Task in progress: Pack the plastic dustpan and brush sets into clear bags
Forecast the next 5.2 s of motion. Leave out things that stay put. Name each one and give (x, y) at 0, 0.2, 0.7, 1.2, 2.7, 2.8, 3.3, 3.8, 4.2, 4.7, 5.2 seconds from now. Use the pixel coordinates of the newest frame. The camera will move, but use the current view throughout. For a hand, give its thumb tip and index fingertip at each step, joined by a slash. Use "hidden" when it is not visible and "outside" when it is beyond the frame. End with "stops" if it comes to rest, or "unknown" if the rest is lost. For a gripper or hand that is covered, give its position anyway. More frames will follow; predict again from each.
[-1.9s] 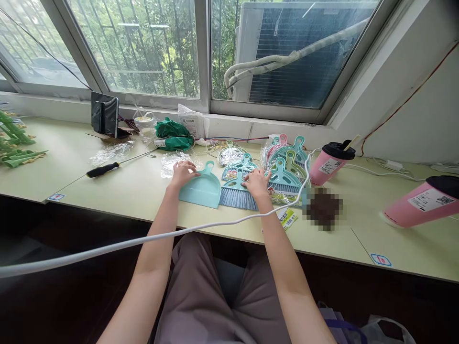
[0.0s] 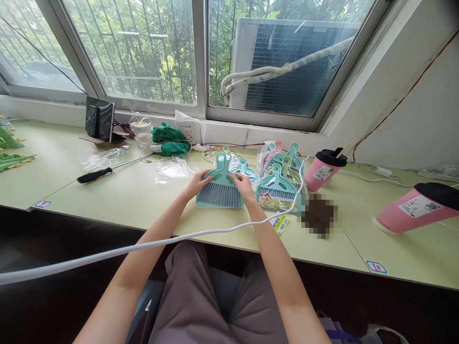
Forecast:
mint green plastic dustpan: (219, 185) (223, 186) (221, 188) (219, 185) (213, 175) (213, 177) (215, 176) (215, 172) (219, 173) (225, 172) (215, 184)
mint green hand brush: (222, 187) (222, 189) (221, 191) (220, 187) (214, 176) (214, 177) (215, 177) (216, 172) (220, 173) (225, 172) (216, 184)
colorful printed label card: (278, 225) (278, 225) (278, 225) (278, 225) (216, 182) (216, 183) (218, 183) (219, 177) (224, 179) (230, 177) (222, 186)
clear plastic bag: (173, 170) (173, 170) (173, 170) (173, 170) (173, 170) (173, 170) (173, 170) (173, 170) (173, 170) (181, 179) (180, 174)
left hand: (216, 176)/(218, 172) (218, 178)/(221, 173) (219, 177)/(220, 177) (216, 176)/(216, 176) (201, 169)/(199, 168) (202, 169)/(200, 168) (214, 181)/(204, 168) (213, 178)/(202, 164) (202, 167)/(201, 166) (194, 178)/(188, 179) (188, 181)/(191, 178)
right hand: (229, 173)/(229, 176) (227, 176)/(229, 181) (226, 177)/(229, 181) (232, 172)/(231, 172) (211, 192)/(207, 181) (213, 190)/(208, 180) (220, 187)/(212, 178) (221, 178)/(223, 175) (225, 180)/(228, 178) (229, 179)/(233, 176) (224, 187)/(227, 183)

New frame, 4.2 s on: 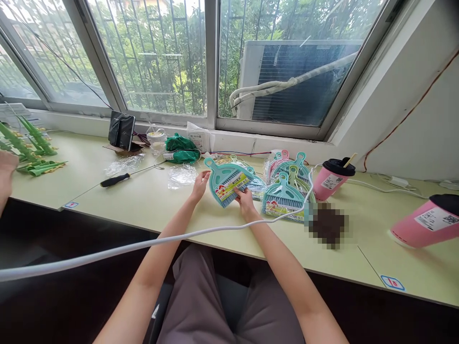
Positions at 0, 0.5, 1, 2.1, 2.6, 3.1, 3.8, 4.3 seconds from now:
mint green plastic dustpan: (227, 180) (232, 179) (223, 190) (228, 184) (218, 191) (219, 192) (234, 178) (221, 186)
mint green hand brush: (228, 180) (233, 179) (224, 190) (228, 184) (219, 191) (219, 192) (235, 178) (223, 186)
colorful printed label card: (232, 185) (237, 183) (230, 192) (233, 186) (224, 191) (224, 192) (241, 180) (229, 188)
clear plastic bag: (181, 177) (193, 184) (192, 180) (193, 167) (199, 170) (198, 171) (200, 173) (206, 176)
left hand: (211, 174)/(210, 173) (203, 184)/(198, 185) (198, 187)/(200, 184) (192, 173)/(193, 171) (194, 173)/(196, 171) (197, 174)/(198, 172) (185, 178)/(192, 174) (200, 178)/(202, 179)
right hand: (233, 187)/(236, 185) (237, 186)/(241, 183) (232, 194)/(235, 190) (233, 188)/(237, 186) (226, 194)/(229, 190) (227, 194)/(229, 191) (240, 184)/(242, 179) (231, 189)/(233, 186)

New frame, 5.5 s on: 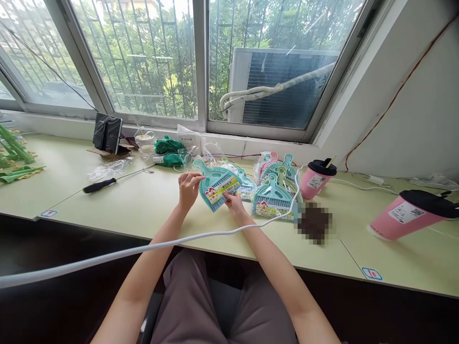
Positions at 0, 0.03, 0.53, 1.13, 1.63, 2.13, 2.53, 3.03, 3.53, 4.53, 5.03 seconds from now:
mint green plastic dustpan: (217, 185) (218, 185) (224, 179) (224, 179) (230, 177) (232, 175) (232, 175) (228, 176) (230, 176) stops
mint green hand brush: (217, 184) (218, 184) (225, 179) (225, 179) (231, 177) (233, 175) (232, 175) (228, 176) (230, 176) stops
colorful printed label card: (222, 190) (223, 190) (228, 184) (227, 187) (232, 184) stops
clear plastic bag: (204, 162) (205, 162) (205, 160) (216, 163) stops
left hand: (200, 178)/(205, 178) (200, 178)/(206, 179) (205, 178)/(205, 168) (218, 193)/(214, 176) (213, 184)/(212, 173) (216, 197)/(218, 179) (212, 189)/(213, 170) (213, 195)/(215, 173) (216, 191)/(210, 171) (220, 197)/(214, 177) (215, 190)/(218, 178)
right hand: (223, 191)/(227, 188) (223, 190)/(227, 188) (229, 188)/(233, 184) (235, 184)/(234, 183) (239, 183)/(240, 182) (242, 182)/(241, 181) (241, 181)/(240, 180) (237, 182)/(237, 180) (239, 182)/(239, 181) stops

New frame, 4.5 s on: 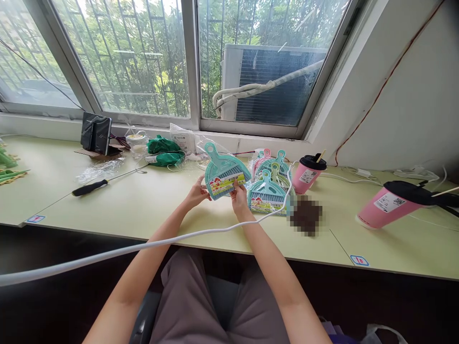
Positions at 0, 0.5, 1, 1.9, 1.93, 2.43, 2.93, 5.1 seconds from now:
mint green plastic dustpan: (225, 174) (226, 172) (220, 178) (221, 179) (220, 180) (213, 186) (223, 184) (211, 190)
mint green hand brush: (226, 174) (226, 172) (221, 177) (223, 178) (222, 179) (215, 185) (225, 185) (214, 189)
colorful printed label card: (227, 183) (228, 182) (225, 186) (229, 186) (228, 187) (221, 191) (231, 192) (223, 196)
clear plastic bag: (209, 161) (210, 160) (206, 167) (201, 166) (199, 165) (198, 181) (207, 176) hidden
left hand: (215, 196)/(208, 176) (209, 189)/(212, 177) (216, 193)/(209, 179) (172, 175)/(196, 167) (167, 174)/(193, 167) (194, 186)/(197, 170) (207, 204)/(208, 172) unknown
right hand: (233, 179)/(234, 177) (235, 179)/(235, 177) (232, 179)/(233, 177) (228, 185)/(231, 180) (227, 186)/(230, 181) (225, 186)/(226, 180) (235, 181)/(236, 182) (224, 181)/(224, 181)

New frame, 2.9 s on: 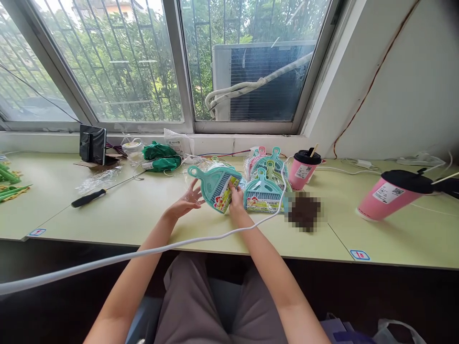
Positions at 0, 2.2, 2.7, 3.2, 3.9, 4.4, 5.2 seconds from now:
mint green plastic dustpan: (218, 186) (205, 193) (206, 191) (223, 180) (237, 177) stops
mint green hand brush: (219, 186) (208, 192) (208, 191) (224, 181) (237, 178) stops
colorful printed label card: (226, 193) (217, 198) (218, 197) (229, 190) (237, 188) (240, 188) (241, 187)
clear plastic bag: (200, 180) hidden hidden (219, 178) (234, 176) (236, 177) (238, 176)
right hand: (229, 182)/(231, 183) (217, 183)/(218, 183) (218, 183)/(219, 183) (234, 181)/(234, 181) (247, 182)/(246, 182) (249, 183)/(246, 181) (253, 182)/(250, 180)

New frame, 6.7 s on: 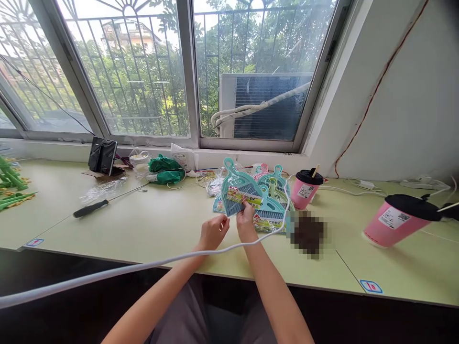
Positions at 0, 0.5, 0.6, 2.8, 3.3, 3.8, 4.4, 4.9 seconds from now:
mint green plastic dustpan: (239, 192) (225, 191) (221, 204) (220, 206) (218, 196) (227, 192) (235, 189) (216, 203)
mint green hand brush: (240, 191) (226, 191) (222, 203) (220, 205) (219, 195) (228, 192) (236, 190) (218, 202)
colorful printed label card: (243, 198) (232, 201) (229, 207) (228, 210) (232, 196) (232, 201) (240, 198) (225, 208)
clear plastic bag: (237, 192) (222, 192) (219, 203) (215, 206) (217, 196) (226, 191) (235, 189) (216, 202)
left hand: (226, 220)/(225, 228) (224, 210)/(227, 199) (216, 216)/(223, 208) (223, 208)/(222, 208) (231, 207)/(230, 202) (209, 195)/(208, 189) (221, 205)/(222, 199) (202, 190)/(212, 192)
right hand: (245, 195)/(247, 194) (228, 200)/(234, 201) (222, 206)/(229, 205) unknown

